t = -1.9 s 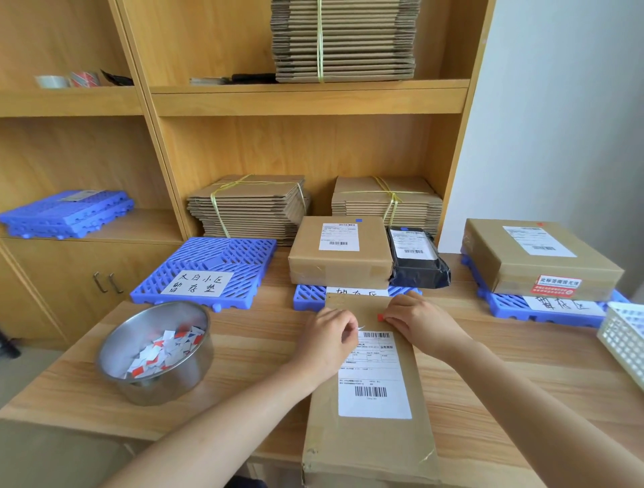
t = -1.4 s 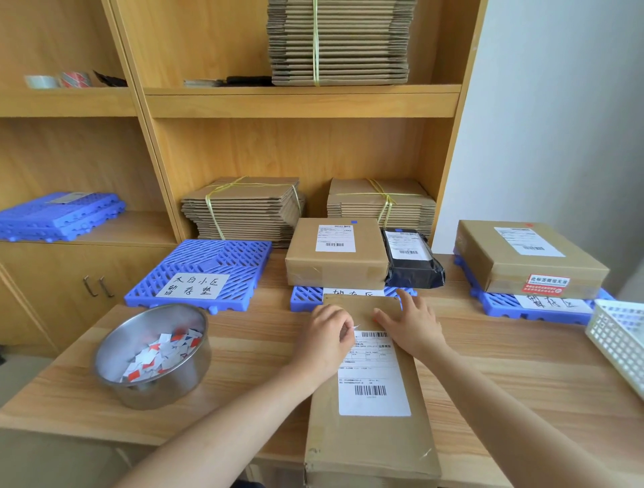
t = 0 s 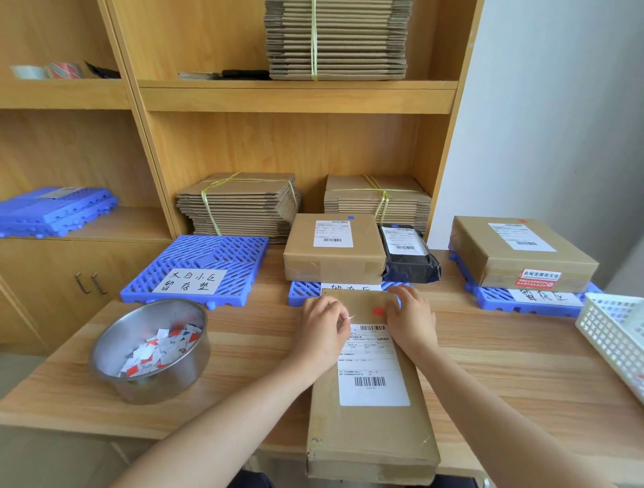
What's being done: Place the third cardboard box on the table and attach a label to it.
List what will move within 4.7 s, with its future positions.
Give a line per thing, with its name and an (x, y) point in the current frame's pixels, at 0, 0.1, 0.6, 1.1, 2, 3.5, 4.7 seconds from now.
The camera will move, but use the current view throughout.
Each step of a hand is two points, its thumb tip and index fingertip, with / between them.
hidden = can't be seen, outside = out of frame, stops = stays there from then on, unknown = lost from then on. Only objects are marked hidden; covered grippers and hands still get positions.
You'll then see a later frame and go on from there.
long narrow cardboard box: (370, 378) (370, 378) (370, 378) (370, 378) (370, 378) (483, 262) (501, 228)
white sticker backing paper: (350, 318) (356, 316) (439, 321) outside hidden hidden hidden
left hand: (346, 321)/(344, 323) (353, 315)/(349, 320) (436, 320)/(434, 324) (581, 321)/(592, 325) (500, 348)/(511, 352) (487, 355)/(483, 283) (498, 262)/(490, 222)
right hand: (390, 305)/(387, 292) (381, 308)/(376, 301) (450, 328)/(445, 330) outside (602, 371)/(617, 394) (514, 356)/(519, 283) (537, 254)/(550, 218)

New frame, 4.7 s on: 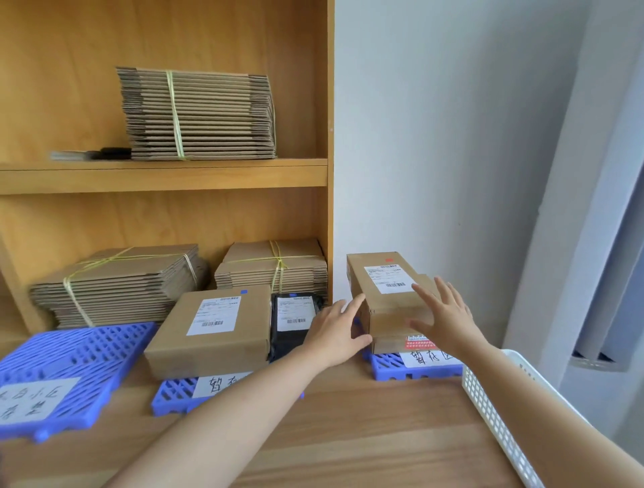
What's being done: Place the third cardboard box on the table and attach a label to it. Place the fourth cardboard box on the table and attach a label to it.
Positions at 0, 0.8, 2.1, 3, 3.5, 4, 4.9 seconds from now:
left hand: (370, 334)/(361, 292) (21, 479)/(46, 447) unknown
right hand: (407, 320)/(414, 282) (86, 433)/(95, 447) unknown

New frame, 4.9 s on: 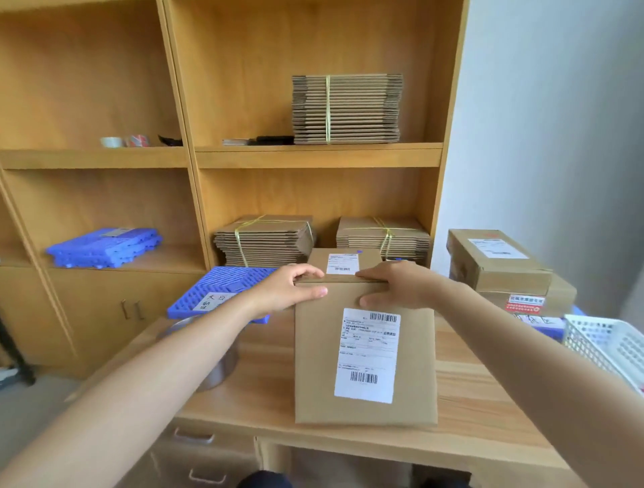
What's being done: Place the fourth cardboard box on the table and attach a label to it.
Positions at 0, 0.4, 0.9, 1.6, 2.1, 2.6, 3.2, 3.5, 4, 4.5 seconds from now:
wide cardboard box: (365, 350) (377, 373) (376, 371) (376, 365) stops
small white sticker: hidden hidden hidden hidden hidden hidden (191, 341) (195, 330) (279, 317) (357, 344)
left hand: (328, 291)/(326, 277) (343, 339)/(340, 316) (338, 343)/(336, 324) (218, 332)/(222, 316) (162, 334)/(173, 322) (159, 346)/(171, 332) (158, 346)/(170, 331) (166, 329)/(173, 329) (275, 319)/(279, 326) (353, 343)/(355, 353)
right hand: (360, 301)/(356, 270) (361, 344)/(366, 322) (364, 339)/(370, 319) (252, 329)/(257, 313) (208, 339)/(206, 341) (200, 364)/(204, 363) (196, 341)/(198, 342) (203, 329)/(201, 332) (281, 318)/(286, 325) (357, 343)/(366, 354)

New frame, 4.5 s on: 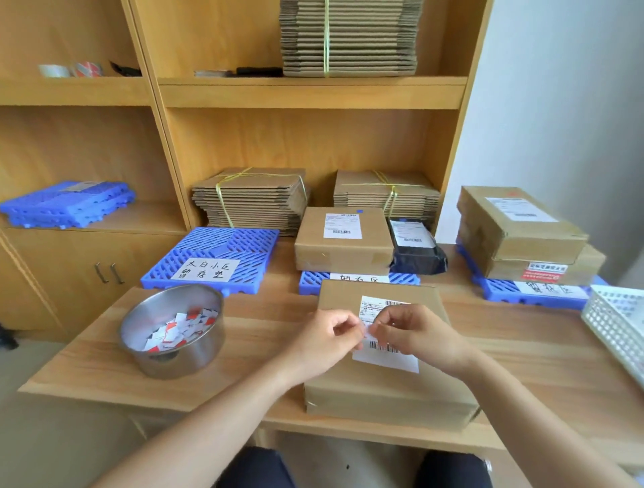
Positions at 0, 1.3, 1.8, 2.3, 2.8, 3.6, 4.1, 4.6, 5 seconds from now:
small white sticker: (366, 329) (361, 321) (364, 315) (369, 315) (368, 319) (369, 315) (364, 314) (376, 313) (409, 291)
left hand: (362, 328)/(365, 341) (358, 323)/(361, 328) (359, 318)/(362, 319) (366, 321)/(367, 319) (365, 324)/(369, 324) (366, 322)/(369, 321) (363, 316)/(365, 317) (369, 317)/(374, 318) (362, 294)/(363, 296)
right hand: (366, 328)/(378, 341) (362, 317)/(372, 329) (367, 314)/(369, 325) (371, 313)/(378, 326) (369, 316)/(373, 328) (369, 316)/(382, 329) (369, 314)/(367, 315) (381, 314)/(381, 319) (411, 293)/(415, 300)

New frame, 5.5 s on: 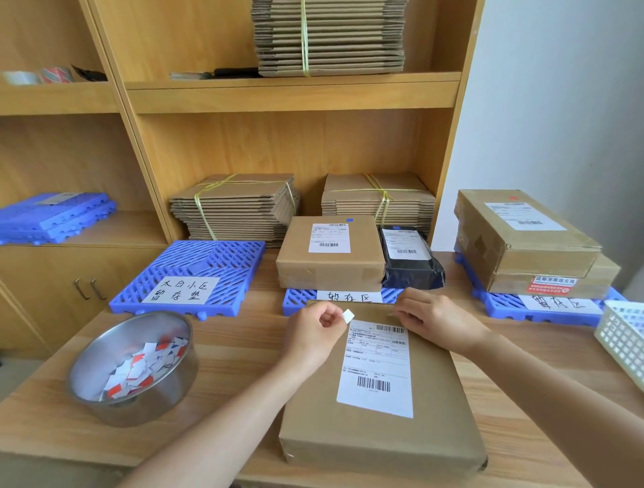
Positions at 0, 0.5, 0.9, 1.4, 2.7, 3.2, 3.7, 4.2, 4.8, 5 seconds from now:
white sticker backing paper: (348, 316) (348, 316) (348, 316) (348, 317) (349, 318) (349, 317) (348, 317) (349, 318) (350, 320) (362, 321)
left hand: (340, 320)/(344, 321) (341, 321)/(344, 322) (342, 319)/(345, 321) (343, 320)/(345, 322) (342, 321)/(344, 323) (342, 321)/(344, 323) (341, 321)/(343, 323) (342, 322)/(344, 324) (343, 324)/(345, 326) (358, 322)/(355, 328)
right hand: (398, 311)/(397, 312) (398, 314)/(393, 316) (405, 315)/(404, 319) (401, 320)/(392, 316) (399, 313)/(397, 314) (399, 315)/(395, 319) (390, 306)/(409, 284) (390, 306)/(408, 286) (410, 303)/(411, 287) (383, 323)/(378, 319)

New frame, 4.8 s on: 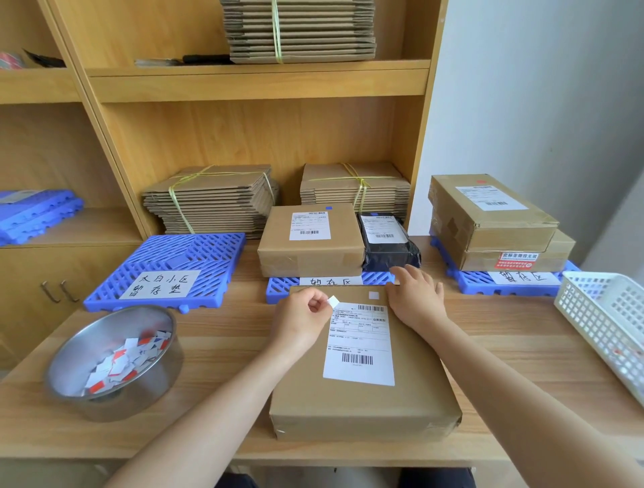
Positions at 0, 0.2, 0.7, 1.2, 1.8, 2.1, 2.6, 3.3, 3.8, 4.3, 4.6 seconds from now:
wide cardboard box: (362, 359) (362, 359) (362, 359) (362, 359) (362, 359) (362, 359) (362, 359) (329, 358) (297, 318) (188, 229) (165, 239)
left hand: (326, 306)/(328, 308) (340, 303)/(338, 309) (406, 299)/(408, 305) (555, 315)/(562, 321) (523, 311)/(532, 319) (424, 314)/(433, 318) (354, 463)/(336, 362) (310, 443)/(281, 353) (280, 391)/(252, 320) (162, 277)/(138, 226) (142, 270)/(128, 232)
right hand: (388, 283)/(389, 269) (364, 302)/(359, 299) (439, 305)/(438, 312) outside outside (526, 319)/(524, 331) (381, 438)/(381, 351) (348, 433)/(361, 344) (320, 394)/(327, 312) (202, 274)/(209, 225) (174, 269)/(187, 234)

